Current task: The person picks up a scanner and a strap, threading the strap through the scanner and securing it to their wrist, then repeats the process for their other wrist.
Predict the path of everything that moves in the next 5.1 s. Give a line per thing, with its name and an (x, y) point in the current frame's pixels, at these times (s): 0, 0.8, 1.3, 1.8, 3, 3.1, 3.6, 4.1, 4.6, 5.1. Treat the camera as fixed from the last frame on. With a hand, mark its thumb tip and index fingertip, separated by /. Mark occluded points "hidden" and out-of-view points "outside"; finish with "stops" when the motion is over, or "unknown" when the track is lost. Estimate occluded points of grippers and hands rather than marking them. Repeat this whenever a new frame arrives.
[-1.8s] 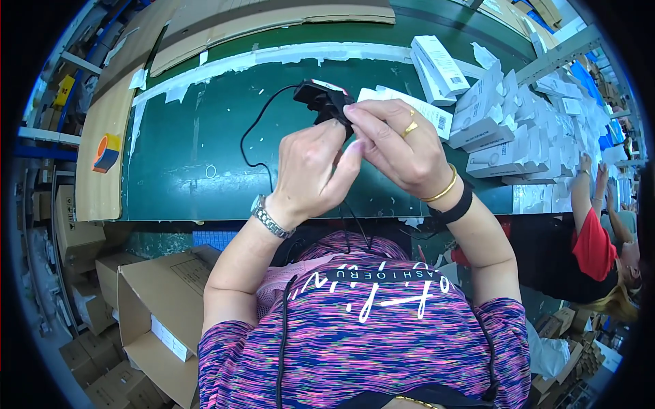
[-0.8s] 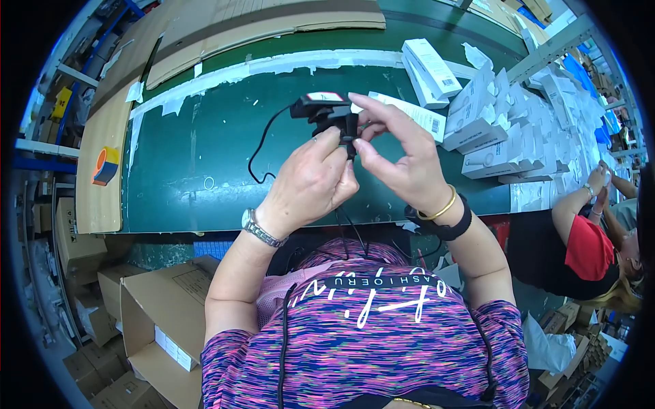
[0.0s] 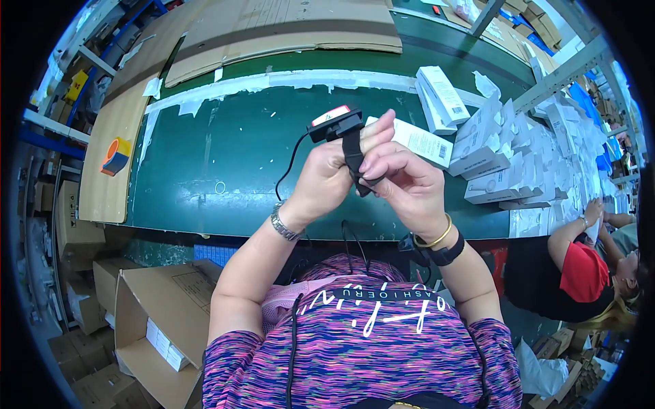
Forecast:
black wrist scanner with strap: (336, 125) (318, 137) (300, 144) (317, 148) (297, 157) (299, 158) (300, 161) (351, 201) (341, 207) (340, 208)
left hand: (366, 158)/(390, 120) (369, 131)/(359, 92) (351, 120)/(336, 95) (373, 140)/(363, 100) (375, 131)/(330, 97) (372, 124)/(333, 96) (360, 107)/(353, 96) (372, 176)/(373, 172) (356, 176)/(359, 174) (370, 174)/(373, 175)
right hand: (369, 181)/(370, 170) (353, 172)/(346, 156) (355, 187)/(355, 174) (370, 187)/(374, 167) (362, 164)/(373, 140) (358, 163)/(363, 153) (341, 196)/(348, 196) (356, 164)/(358, 164) (326, 184)/(342, 179) (326, 160)/(341, 154)

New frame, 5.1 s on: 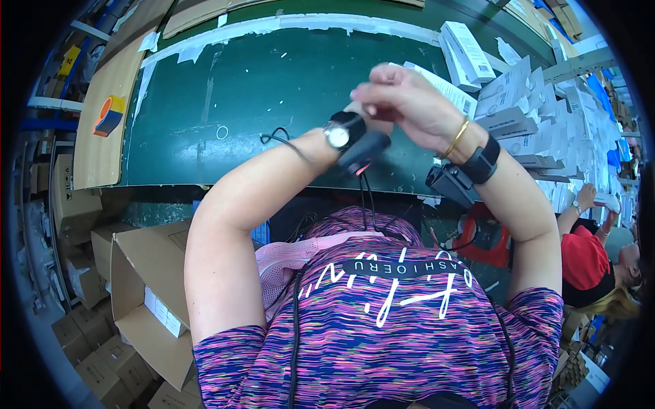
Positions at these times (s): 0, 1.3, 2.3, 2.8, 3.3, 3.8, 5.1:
black wrist scanner with strap: (362, 151) (339, 161) (271, 102) (258, 101) (276, 96) (277, 112) (255, 109)
left hand: (389, 123)/(392, 124) (365, 85)/(360, 83) (384, 12)/(388, 24) outside (378, 34)/(370, 41) (353, 11)/(342, 19) outside/(352, 1)
right hand: (350, 96)/(365, 92) (324, 128)/(331, 119) (343, 118)/(348, 101) (340, 139)/(345, 120) (348, 119)/(349, 108) (322, 117)/(327, 126) (327, 130)/(333, 110)

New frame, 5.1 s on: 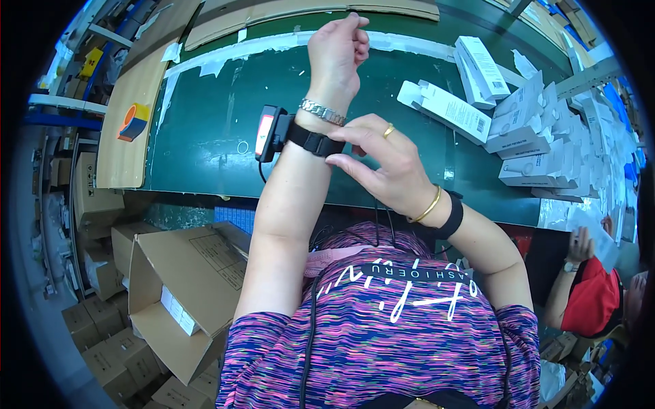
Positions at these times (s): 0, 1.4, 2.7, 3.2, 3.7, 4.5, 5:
black wrist scanner with strap: (270, 133) (311, 176) (303, 170) (307, 169) (250, 138) (269, 136) (269, 135)
left hand: (352, 15)/(363, 21) (389, 79)/(384, 80) (404, 115)/(393, 117) (447, 231)/(435, 220) outside (328, 9)/(340, 19) (333, 15)/(343, 22)
right hand: (338, 154)/(343, 135) (336, 179)/(310, 143) (344, 185)/(320, 137) (320, 192)/(298, 161) (335, 170)/(334, 155) (334, 157)/(338, 150) (335, 159)/(338, 140)

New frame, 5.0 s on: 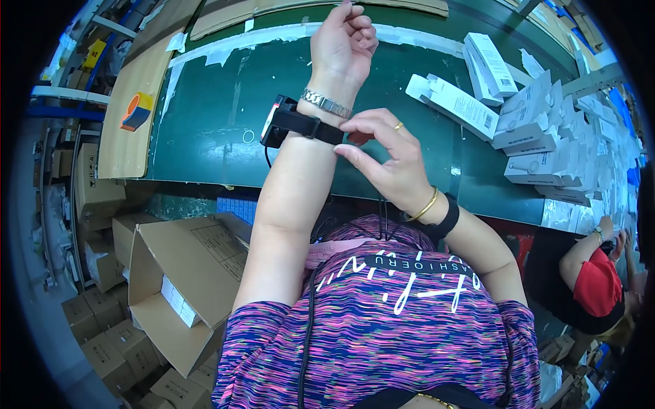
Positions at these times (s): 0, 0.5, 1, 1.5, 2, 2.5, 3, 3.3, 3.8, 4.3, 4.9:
black wrist scanner with strap: (277, 121) (293, 121) (317, 122) (319, 124) (325, 129) (299, 122) (310, 126) (330, 134) (332, 142) (346, 169) (333, 142)
left hand: (343, 5)/(353, 12) (363, 20)/(372, 32) (419, 64)/(418, 78) (421, 80)/(413, 92) (425, 101)/(413, 103) (405, 47)/(408, 60) (367, 5)/(376, 9) (422, 19)/(433, 29) (431, 25)/(451, 35) (480, 50)/(506, 71) (481, 80)/(477, 80)
right hand: (343, 147)/(347, 127) (347, 141)/(347, 121) (363, 146)/(346, 129) (360, 153)/(349, 140) (364, 151)/(356, 143) (357, 155)/(361, 140) (369, 136)/(353, 132) (379, 133)/(349, 131) (377, 142)/(354, 127) (383, 148)/(366, 144) (440, 120)/(433, 110)

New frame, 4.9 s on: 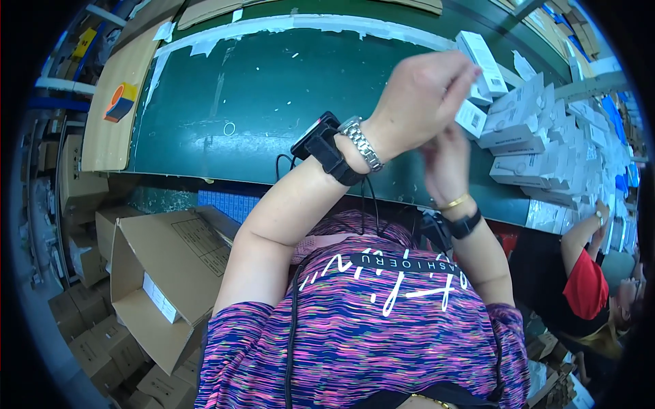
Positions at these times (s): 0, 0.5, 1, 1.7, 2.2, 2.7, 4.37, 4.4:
black wrist scanner with strap: (315, 136) (309, 130) (324, 136) (314, 126) (303, 134) (308, 133) (326, 120) (333, 121)
left hand: (473, 78)/(468, 77) (446, 94)/(437, 92) (453, 103)/(439, 112) (459, 131)/(443, 141) (382, 1)/(398, 16) outside (440, 109)/(434, 103) (439, 109)/(434, 103)
right hand: (427, 117)/(421, 106) (349, 150)/(325, 131) (358, 163)/(339, 146) (377, 178)/(354, 167) (389, 156)/(386, 142) (342, 155)/(348, 118) (358, 93)/(371, 91) (353, 91)/(365, 86)

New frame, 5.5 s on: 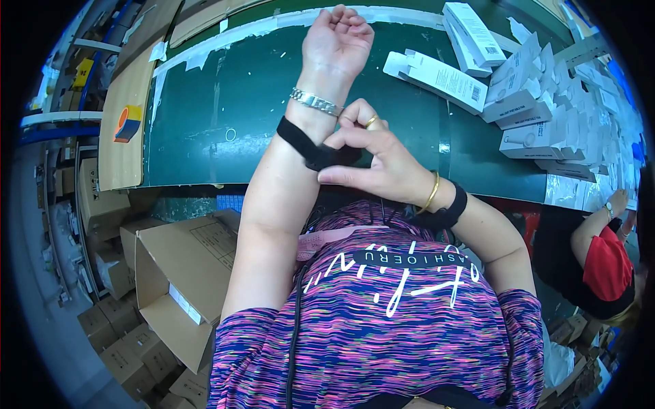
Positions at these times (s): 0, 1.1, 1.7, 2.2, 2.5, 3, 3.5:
black wrist scanner with strap: (343, 156) (314, 115) (337, 134) (326, 140) (297, 139) (308, 149) (270, 282)
left hand: (324, 9)/(335, 11) (384, 66)/(379, 58) outside/(326, 5) (379, 28)/(364, 30) outside/(290, 0) outside (342, 231)/(342, 223)
right hand: (329, 181)/(333, 155) (321, 117)/(320, 102) (321, 135)/(325, 116) (316, 140)/(323, 115) (313, 157)/(320, 118) (310, 161)/(313, 128) (451, 257)/(449, 254)

